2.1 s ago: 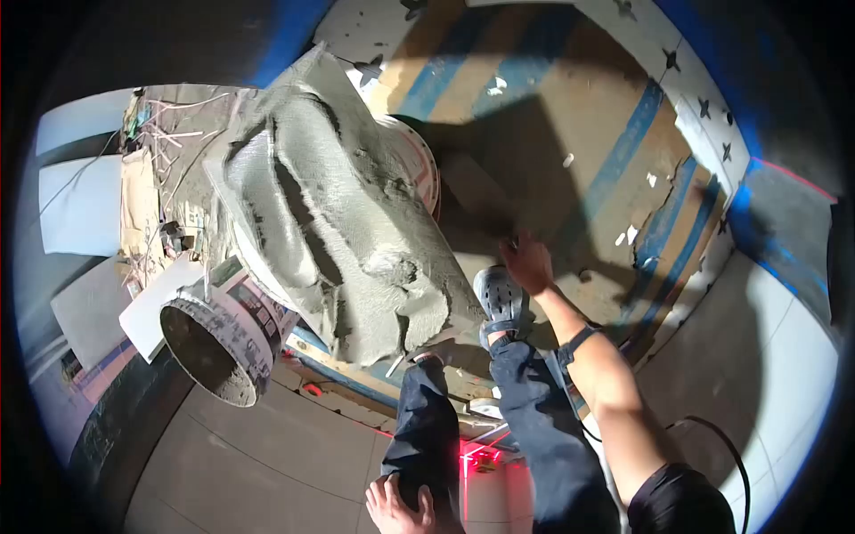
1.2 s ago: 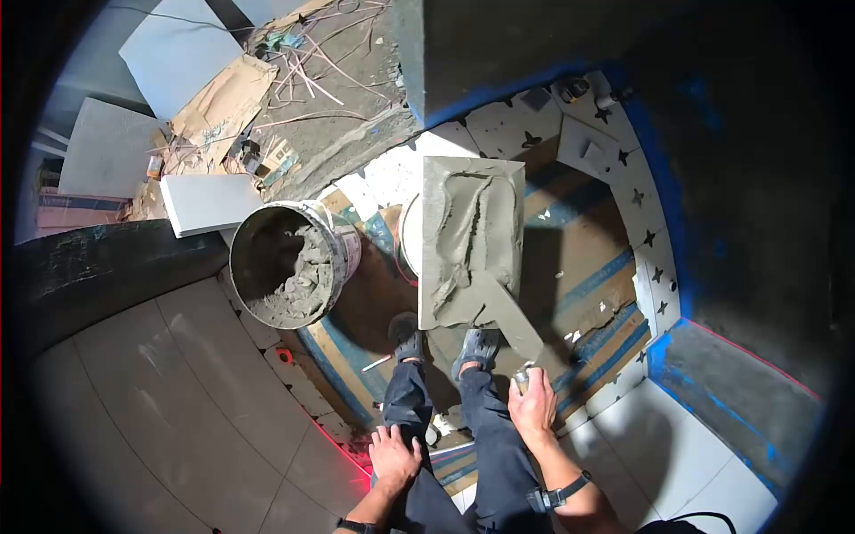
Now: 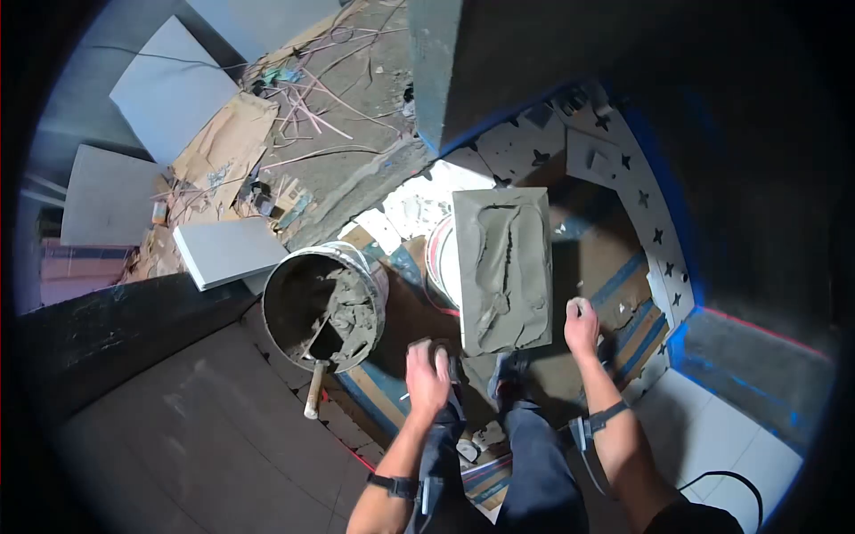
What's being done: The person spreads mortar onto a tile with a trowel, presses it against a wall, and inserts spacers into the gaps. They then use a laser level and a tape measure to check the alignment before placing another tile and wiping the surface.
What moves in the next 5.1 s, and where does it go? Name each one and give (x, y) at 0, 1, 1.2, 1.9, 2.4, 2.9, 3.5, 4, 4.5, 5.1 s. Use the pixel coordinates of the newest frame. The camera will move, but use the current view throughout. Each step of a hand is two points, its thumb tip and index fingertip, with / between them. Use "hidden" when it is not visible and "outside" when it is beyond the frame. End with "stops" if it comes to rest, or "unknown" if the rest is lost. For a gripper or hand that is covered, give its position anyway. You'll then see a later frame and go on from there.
white rectangular tile with mortared back: (504, 271) (601, 344) (646, 364) (667, 377) (661, 381) (659, 382) (663, 384) (693, 380) (703, 360) (699, 344)
left hand: (444, 351)/(429, 341) (599, 324)/(593, 336) (648, 334)/(635, 345) (672, 354)/(668, 360) (665, 362)/(660, 369) (662, 366)/(658, 366) (665, 366)/(662, 367) (694, 358)/(694, 362) (693, 351)/(700, 336) (695, 347)/(691, 346)
right hand: (572, 302)/(573, 303) (615, 381)/(610, 378) (653, 403)/(650, 398) (670, 405)/(666, 402) (663, 406)/(661, 401) (663, 409)/(664, 403) (667, 411)/(670, 406) (700, 400)/(701, 395) (711, 384)/(710, 389) (682, 352)/(688, 367)

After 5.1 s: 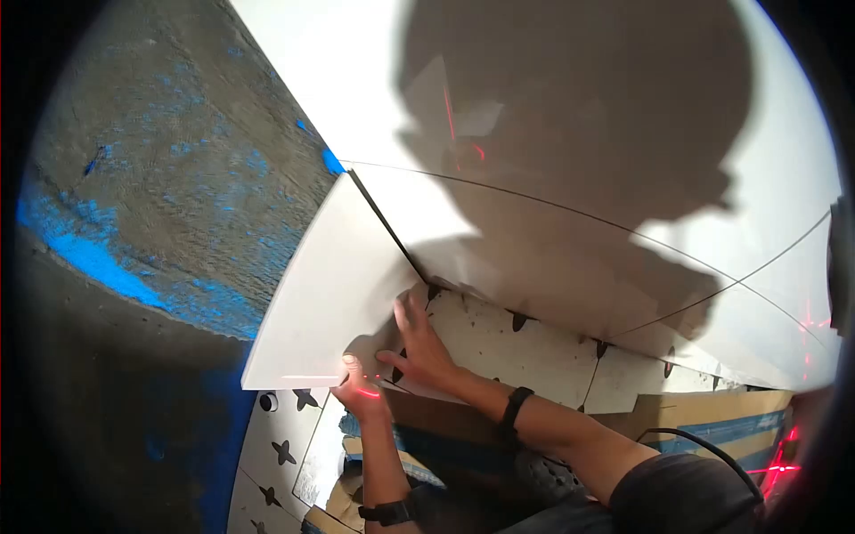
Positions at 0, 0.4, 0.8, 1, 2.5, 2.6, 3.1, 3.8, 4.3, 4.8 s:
left hand: (341, 353)/(351, 348) (344, 351)/(352, 349) (346, 343)/(330, 341) (340, 333)/(321, 334) (343, 332)/(320, 333) (340, 330)/(321, 329) (339, 331)/(319, 330) (340, 333)/(319, 335) (340, 331)/(323, 333) (340, 329)/(329, 334)
right hand: (379, 357)/(398, 297) (382, 350)/(399, 291) (400, 334)/(404, 302) (405, 328)/(428, 323) (396, 361)/(417, 347) (368, 336)/(386, 324) (351, 323)/(372, 309) (396, 358)/(403, 353) (404, 362)/(409, 356) (414, 370)/(419, 363)

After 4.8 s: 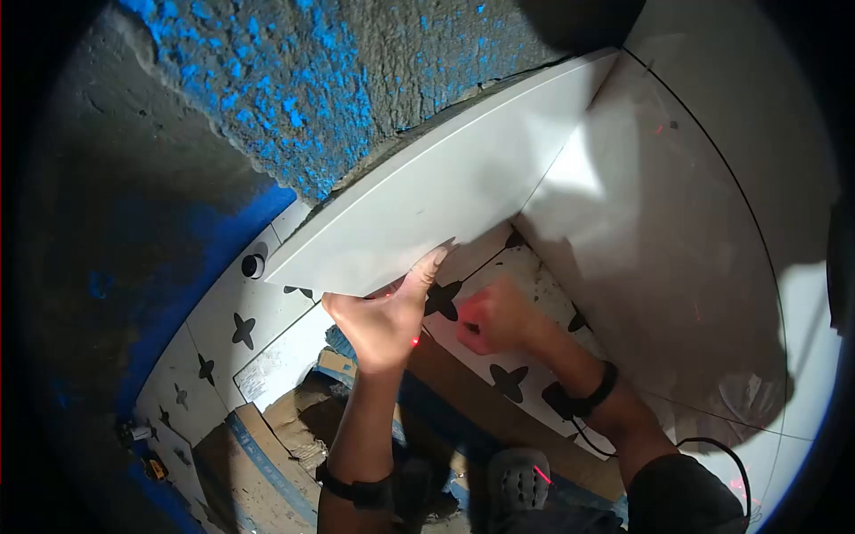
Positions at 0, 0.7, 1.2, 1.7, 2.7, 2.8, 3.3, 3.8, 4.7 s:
white rectangular tile with mortared back: (441, 194) (463, 173) (455, 172) (454, 175) (464, 176) (467, 175) (464, 172) (459, 177) (457, 171)
left hand: (440, 247)/(414, 243) (444, 245)/(407, 234) (444, 247)/(408, 234) (435, 247)/(399, 218) (417, 247)/(372, 217) (418, 253)/(372, 221) (428, 245)/(376, 222) (425, 235)/(389, 231) (437, 236)/(405, 227)
right hand: (466, 326)/(478, 322) (472, 236)/(505, 238) (478, 226)/(514, 232) (580, 222)/(603, 243) (438, 250)/(476, 269) (459, 307)/(510, 323) (499, 237)/(508, 253) (448, 279)/(496, 233) (457, 289)/(467, 286)

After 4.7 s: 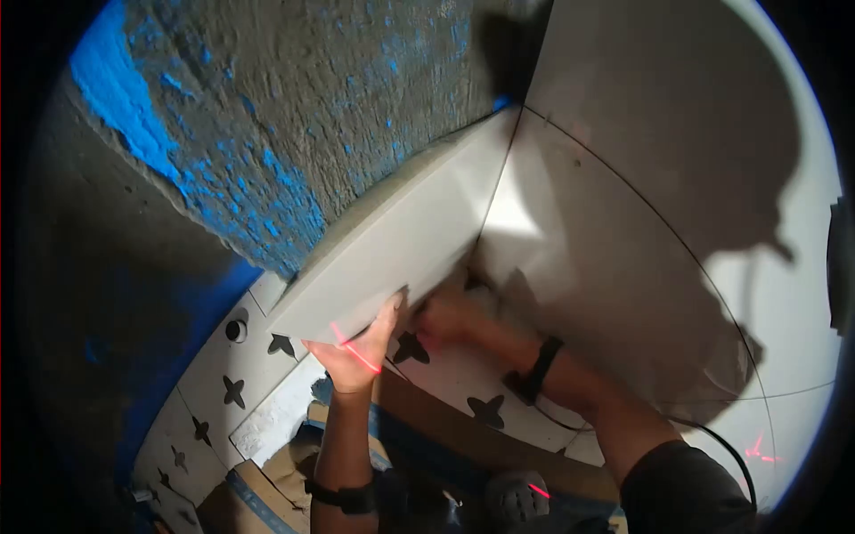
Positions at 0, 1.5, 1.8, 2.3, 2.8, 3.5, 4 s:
white rectangular tile with mortared back: (401, 234) (401, 231) (402, 236) (403, 239) (389, 260) (395, 318) (386, 310)
left hand: (392, 289)/(364, 286) (399, 286)/(371, 270) (377, 307)/(343, 288) (370, 349)/(334, 300) (362, 343)/(331, 289) (357, 335)/(309, 270) (351, 338)/(304, 272)
right hand: (425, 333)/(434, 329) (417, 290)/(452, 278) (474, 302)/(497, 307) (387, 425)/(398, 423) (310, 394)/(317, 391) (317, 374)/(319, 366) (339, 413)/(344, 403)

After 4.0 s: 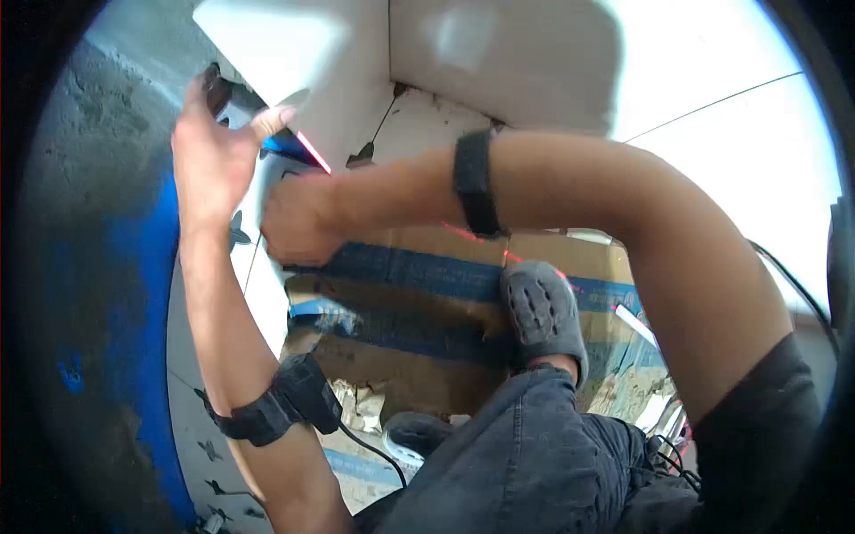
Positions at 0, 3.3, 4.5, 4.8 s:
white rectangular tile with mortared back: (314, 67) hidden (322, 27) (322, 27)
left hand: (286, 107)/(224, 72) (683, 169)/(671, 151) (308, 216)/(299, 219) (217, 170)/(210, 166)
right hand: (308, 247)/(309, 235) outside (590, 206)/(581, 203) (551, 194)/(553, 189)

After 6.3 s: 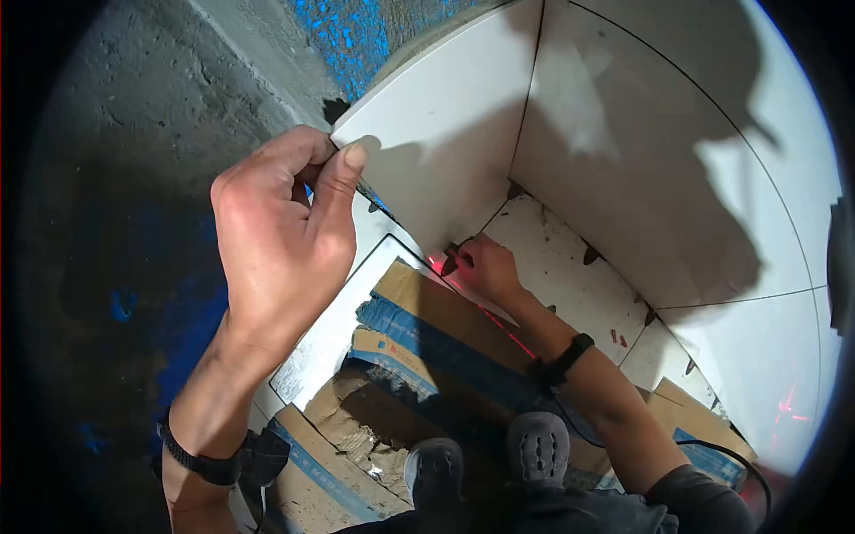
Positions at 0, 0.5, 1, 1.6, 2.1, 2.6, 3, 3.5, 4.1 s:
small red wedge spacer: (623, 340) (623, 340) (623, 340) (623, 340) (628, 341) (566, 261) (519, 209) (503, 192) (505, 192)
left hand: (357, 149)/(332, 175) (352, 147)/(331, 174) (357, 139)/(336, 162) (343, 134)/(321, 143) (332, 81)/(348, 107) (351, 78)/(366, 104) (334, 81)/(360, 106) (320, 86)/(356, 107) (320, 93)/(354, 109)
right hand: (461, 261)/(464, 257) (459, 257)/(462, 255) (455, 257)/(458, 252) (547, 275)/(549, 272) (625, 347)/(632, 345) (566, 273)/(571, 270) (520, 215)/(527, 215) (502, 199)/(510, 199) (504, 196)/(511, 191)

